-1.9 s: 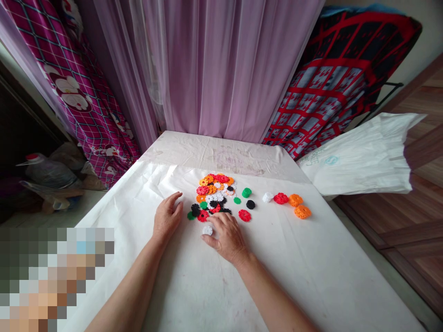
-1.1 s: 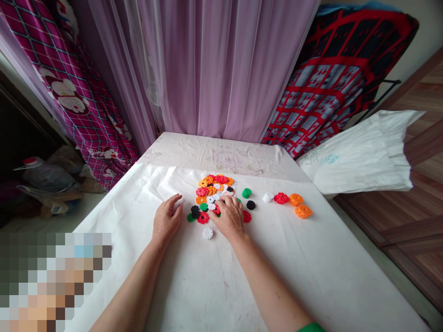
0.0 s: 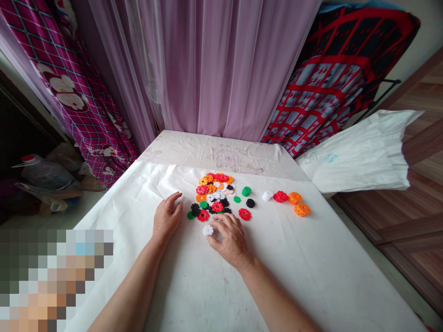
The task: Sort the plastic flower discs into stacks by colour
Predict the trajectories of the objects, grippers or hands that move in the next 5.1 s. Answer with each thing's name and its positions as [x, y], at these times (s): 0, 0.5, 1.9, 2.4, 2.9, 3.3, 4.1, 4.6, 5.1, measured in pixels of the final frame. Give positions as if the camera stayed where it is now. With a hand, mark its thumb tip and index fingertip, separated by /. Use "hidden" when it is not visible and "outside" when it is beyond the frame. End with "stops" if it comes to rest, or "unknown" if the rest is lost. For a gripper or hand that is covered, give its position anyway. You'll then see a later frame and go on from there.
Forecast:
black flower disc: [226, 211] [226, 211] [226, 211] [226, 211] [226, 211] [227, 214] [251, 201] stops
right hand: [209, 234]/[209, 226] [235, 210]/[231, 208] [251, 202]/[252, 200] [249, 203]/[250, 198] [232, 215]/[230, 211] [226, 217]/[225, 212] [252, 203]/[254, 201] [234, 206]/[232, 202] [213, 210]/[215, 205]

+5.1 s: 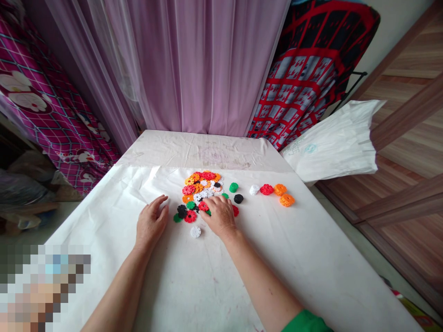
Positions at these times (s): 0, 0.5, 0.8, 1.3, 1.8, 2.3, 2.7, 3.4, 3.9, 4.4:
red flower disc: [204, 207] [205, 206] [226, 203] [233, 208] stops
white flower disc: [216, 209] [216, 209] [216, 209] [216, 209] [216, 209] [216, 209] [217, 210] [196, 231] stops
left hand: [165, 207]/[167, 198] [165, 207]/[167, 198] [165, 207]/[167, 198] [165, 207]/[166, 198] [165, 207]/[167, 197] [165, 207]/[167, 198] [165, 207]/[167, 198] [165, 207]/[168, 198] [166, 206]/[168, 198] [195, 245]/[193, 206]
right hand: [201, 210]/[202, 205] [203, 210]/[203, 201] [223, 207]/[226, 200] [233, 211]/[236, 207] [232, 212]/[234, 208] [216, 211]/[214, 209] [218, 211]/[215, 209] [200, 229]/[201, 227] [215, 216]/[213, 216] [206, 222]/[209, 214]

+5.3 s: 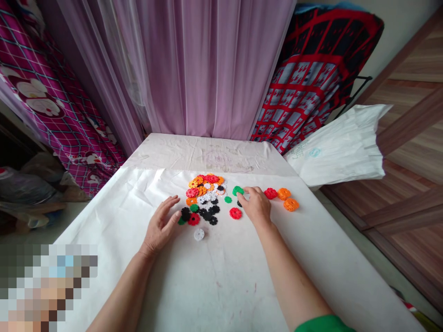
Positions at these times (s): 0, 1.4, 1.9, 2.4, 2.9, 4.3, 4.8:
small green flower disc: [228, 199] [235, 192] stops
red flower disc: [194, 219] [194, 219] [194, 219] [194, 219] [194, 219] [194, 219] [188, 212]
left hand: [178, 212]/[179, 200] [171, 206]/[171, 199] [172, 207]/[172, 200] [172, 207]/[171, 199] [165, 206]/[166, 199] stops
right hand: [239, 194]/[241, 191] [234, 196]/[234, 192] [242, 190]/[241, 185] [252, 194]/[243, 194] [217, 217]/[212, 217] [190, 226]/[190, 215] [191, 207]/[192, 211]

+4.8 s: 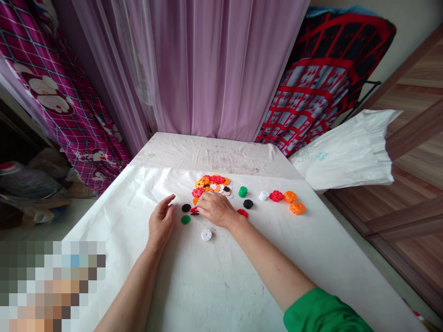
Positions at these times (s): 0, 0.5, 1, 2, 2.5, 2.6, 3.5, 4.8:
red flower disc: [195, 211] [246, 211] [241, 214] stops
green flower disc: [186, 219] [186, 219] [186, 219] [197, 210] [202, 210] stops
left hand: [172, 206]/[174, 198] [158, 207]/[157, 200] [162, 207]/[158, 201] [194, 213]/[192, 199] [202, 229]/[199, 211] [203, 241]/[200, 218] [199, 232]/[200, 213] [175, 216]/[176, 206]
right hand: [199, 207]/[199, 210] [251, 209]/[250, 210] [248, 212]/[245, 211] [244, 212]/[240, 212] [245, 211]/[241, 209] [245, 211]/[241, 209] [251, 213]/[245, 207] [209, 228]/[207, 225]

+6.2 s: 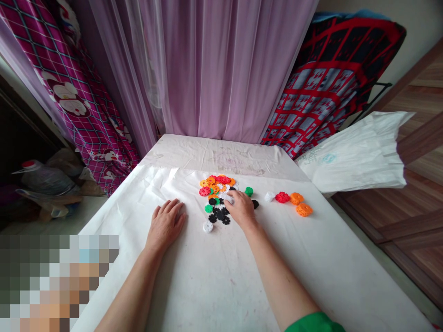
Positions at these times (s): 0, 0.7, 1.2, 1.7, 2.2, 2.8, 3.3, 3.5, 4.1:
white flower disc: [226, 197] [209, 224] [207, 225] [207, 225] hidden hidden hidden hidden hidden
white flower disc: hidden [227, 197] [227, 197] [229, 197] [209, 223] [208, 225] [208, 225] [208, 225] hidden
white flower disc: hidden hidden hidden hidden hidden [224, 195] [223, 194] [226, 194] [209, 224]
right hand: [227, 200]/[226, 196] [208, 227]/[205, 222] [236, 202]/[233, 200] [230, 201]/[230, 196] [211, 226]/[208, 221] [230, 205]/[225, 204] [222, 196]/[222, 192] [224, 198]/[224, 193] [209, 226]/[207, 223]

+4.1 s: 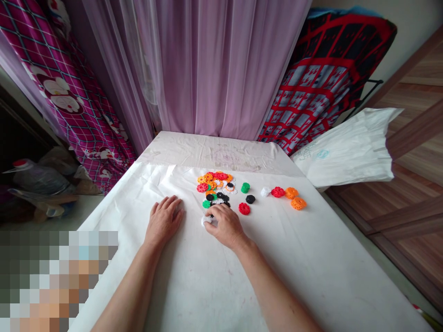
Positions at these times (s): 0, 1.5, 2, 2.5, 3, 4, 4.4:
stack of white flower discs: [206, 221] [206, 221] [206, 221] [206, 221] [205, 220] [212, 219] [265, 207]
white flower disc: [219, 201] [220, 202] [208, 218] [206, 219] [205, 218] [212, 217] [266, 205]
right hand: [207, 221]/[205, 218] [222, 205]/[220, 200] [210, 222]/[205, 216] [208, 227]/[204, 209] [208, 224]/[204, 208] [214, 224]/[210, 205] [264, 212]/[266, 195]

